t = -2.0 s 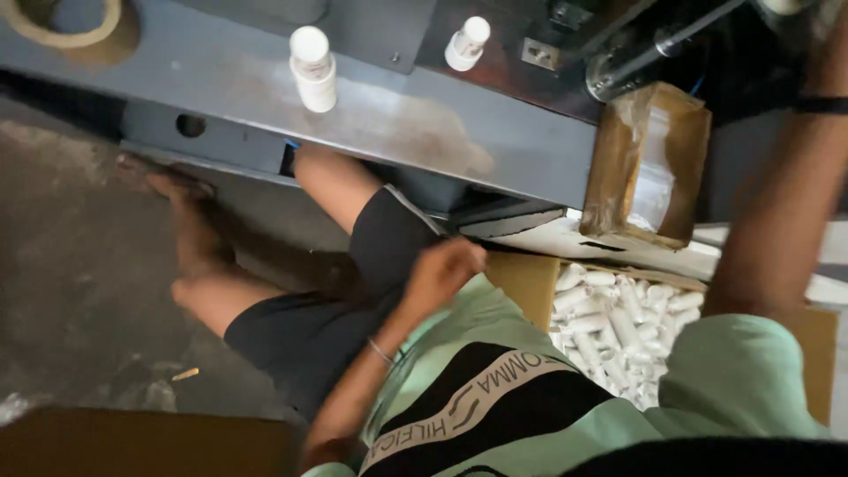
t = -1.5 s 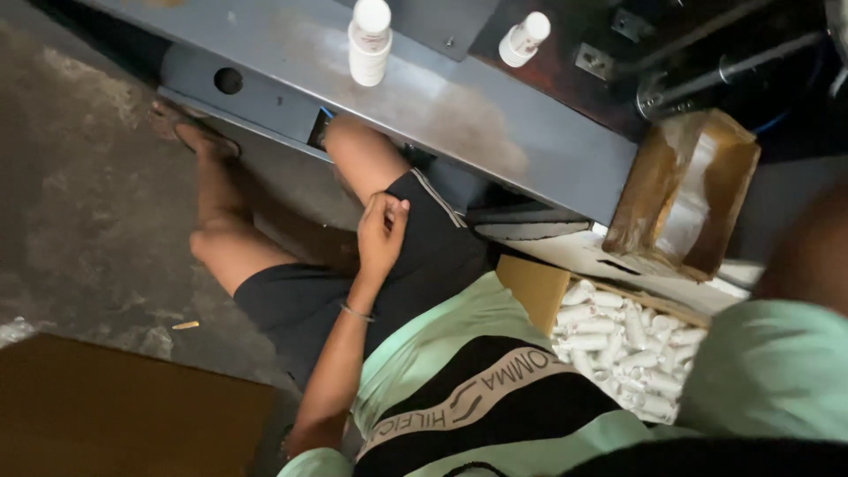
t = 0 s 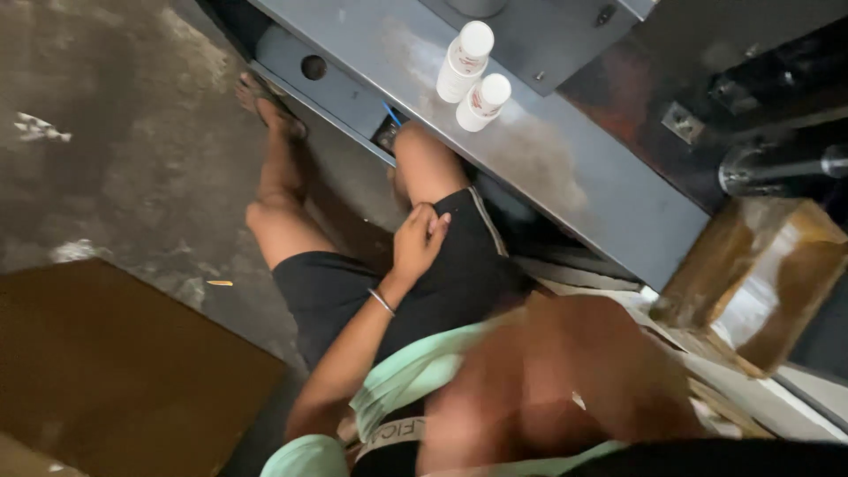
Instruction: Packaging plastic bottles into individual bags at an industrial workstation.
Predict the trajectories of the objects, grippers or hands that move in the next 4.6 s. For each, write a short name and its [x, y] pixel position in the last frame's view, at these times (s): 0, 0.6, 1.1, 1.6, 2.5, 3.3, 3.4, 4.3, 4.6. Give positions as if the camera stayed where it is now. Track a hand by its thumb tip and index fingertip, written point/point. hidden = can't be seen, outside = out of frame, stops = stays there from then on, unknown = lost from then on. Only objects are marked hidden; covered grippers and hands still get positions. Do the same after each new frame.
white paper cup stack: [482, 102] [482, 102] [482, 102] [511, 93] stops
left hand: [448, 218]/[432, 228] [450, 218]/[433, 227] [446, 216]/[431, 222] [452, 217]/[436, 223] [453, 217]/[437, 225] [429, 205]/[423, 220] stops
right hand: [507, 251]/[497, 207] outside [408, 457]/[370, 448] [487, 117]/[555, 77] [489, 118]/[536, 63] [500, 123]/[536, 54] [499, 123]/[536, 55] [498, 122]/[528, 68] [498, 123]/[529, 68]

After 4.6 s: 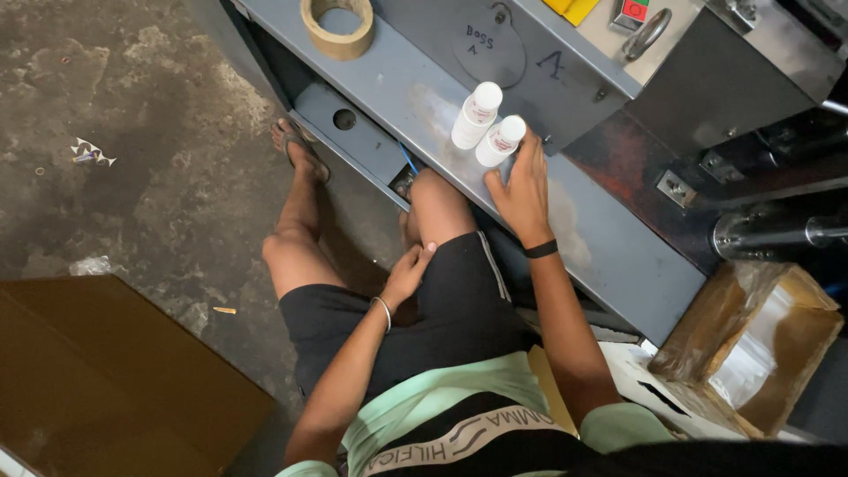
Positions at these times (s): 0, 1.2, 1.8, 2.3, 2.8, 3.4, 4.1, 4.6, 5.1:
white paper cup stack: [500, 140] [500, 140] [500, 140] [500, 140] [500, 140] [527, 133] [521, 125] stops
clear plastic bag: hidden hidden hidden hidden hidden hidden hidden [785, 328] [643, 260]
left hand: [430, 246]/[424, 264] [431, 245]/[427, 262] [435, 244]/[434, 253] [443, 246]/[445, 256] [439, 247]/[427, 266] [442, 247]/[433, 264] [446, 248]/[438, 263] [451, 248]/[452, 256] [545, 266]/[540, 250]
right hand: [493, 170]/[520, 123] [494, 168]/[521, 121] [601, 177]/[641, 139] unknown

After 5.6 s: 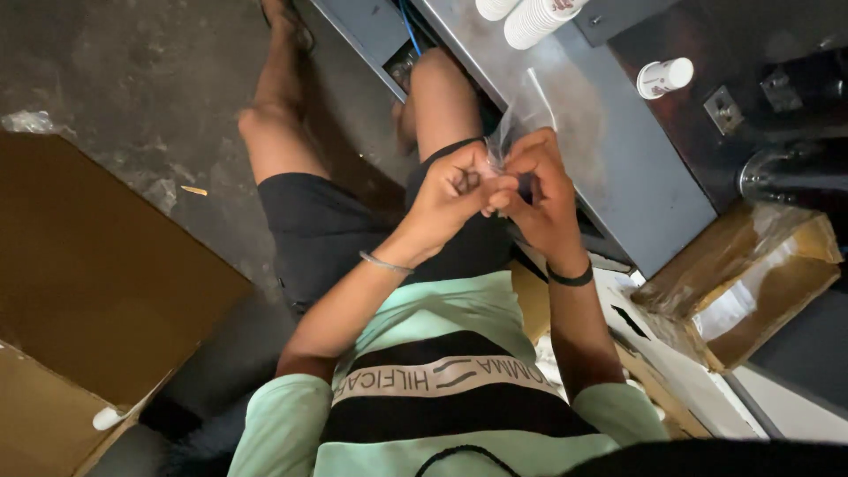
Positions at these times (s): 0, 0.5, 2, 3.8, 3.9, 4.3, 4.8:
white paper cup stack: [541, 19] [541, 19] [545, 197] hidden hidden hidden hidden
clear plastic bag: [519, 126] [497, 124] [542, 196] hidden hidden hidden hidden
white paper cup stack: hidden hidden hidden hidden hidden [605, 113] [577, 81]
left hand: [501, 182]/[493, 181] [468, 145]/[464, 142] [478, 185]/[467, 159] [413, 165]/[401, 164] [413, 168]/[400, 169] [401, 176]/[390, 171] [397, 178]/[385, 174]
right hand: [492, 189]/[515, 173] [509, 169]/[512, 174] [437, 215]/[450, 203] unknown

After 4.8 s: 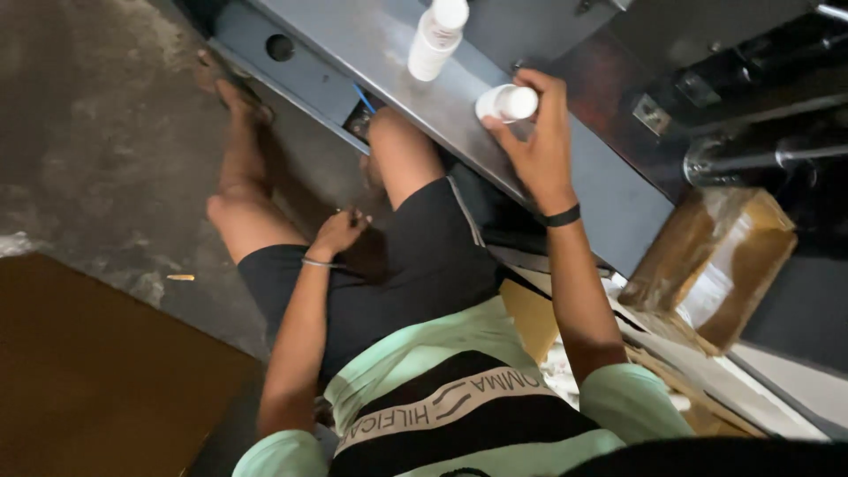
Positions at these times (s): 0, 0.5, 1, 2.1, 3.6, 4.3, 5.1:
white paper cup stack: [505, 105] [470, 86] [465, 82] [450, 90] stops
right hand: [494, 113]/[531, 70] [459, 113]/[486, 52] [449, 109]/[479, 53] [448, 107]/[476, 55] [449, 105]/[480, 55] [450, 109]/[481, 62] [443, 117]/[476, 68]

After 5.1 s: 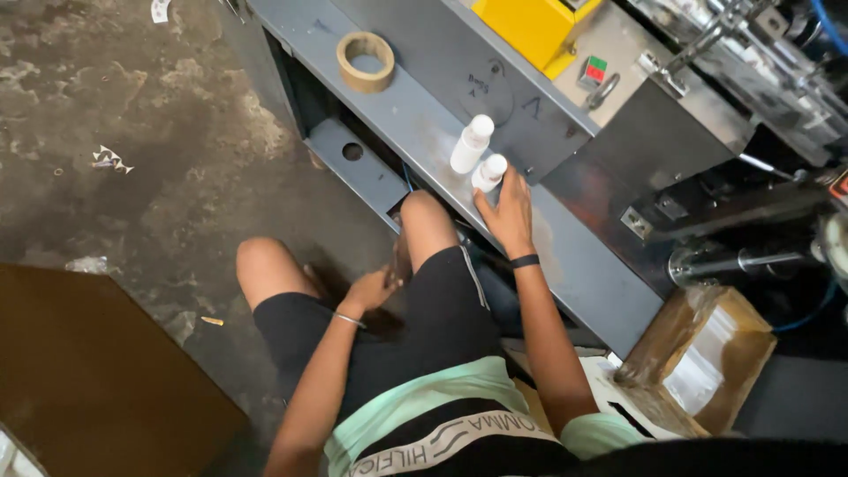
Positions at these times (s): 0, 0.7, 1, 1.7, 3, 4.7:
left hand: [399, 284]/[388, 272] [396, 275]/[390, 270] [419, 338]/[429, 329] [424, 322]/[454, 341] [402, 387]/[506, 361] [286, 267]/[256, 250]
right hand: [475, 191]/[502, 160] [461, 190]/[491, 155] [460, 193]/[491, 156] [461, 189]/[492, 150] [462, 196]/[505, 153] [730, 206]/[776, 185]

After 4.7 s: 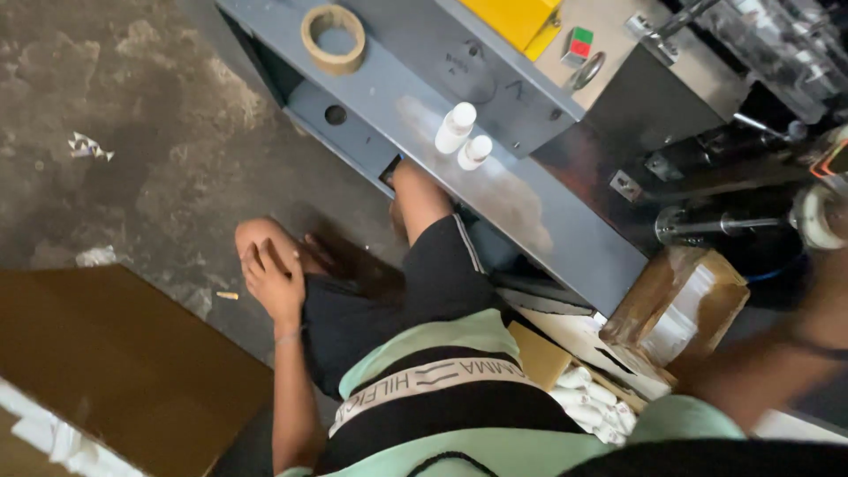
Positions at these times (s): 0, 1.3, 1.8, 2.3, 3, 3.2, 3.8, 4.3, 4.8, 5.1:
white paper cup: hidden hidden hidden hidden [634, 138] [612, 151] [499, 139] hidden hidden hidden
clear plastic bag: hidden hidden hidden hidden hidden hidden hidden hidden [719, 300] [698, 229]
left hand: [294, 254]/[261, 240] [292, 246]/[267, 233] [299, 250]/[274, 238] [297, 240]/[273, 228] [297, 231]/[273, 219] [296, 236]/[272, 223] [296, 241]/[273, 229] [297, 245]/[273, 232] [330, 244]/[292, 236] [373, 244]/[354, 233]
right hand: [758, 203]/[811, 183] [666, 185]/[736, 183] unknown

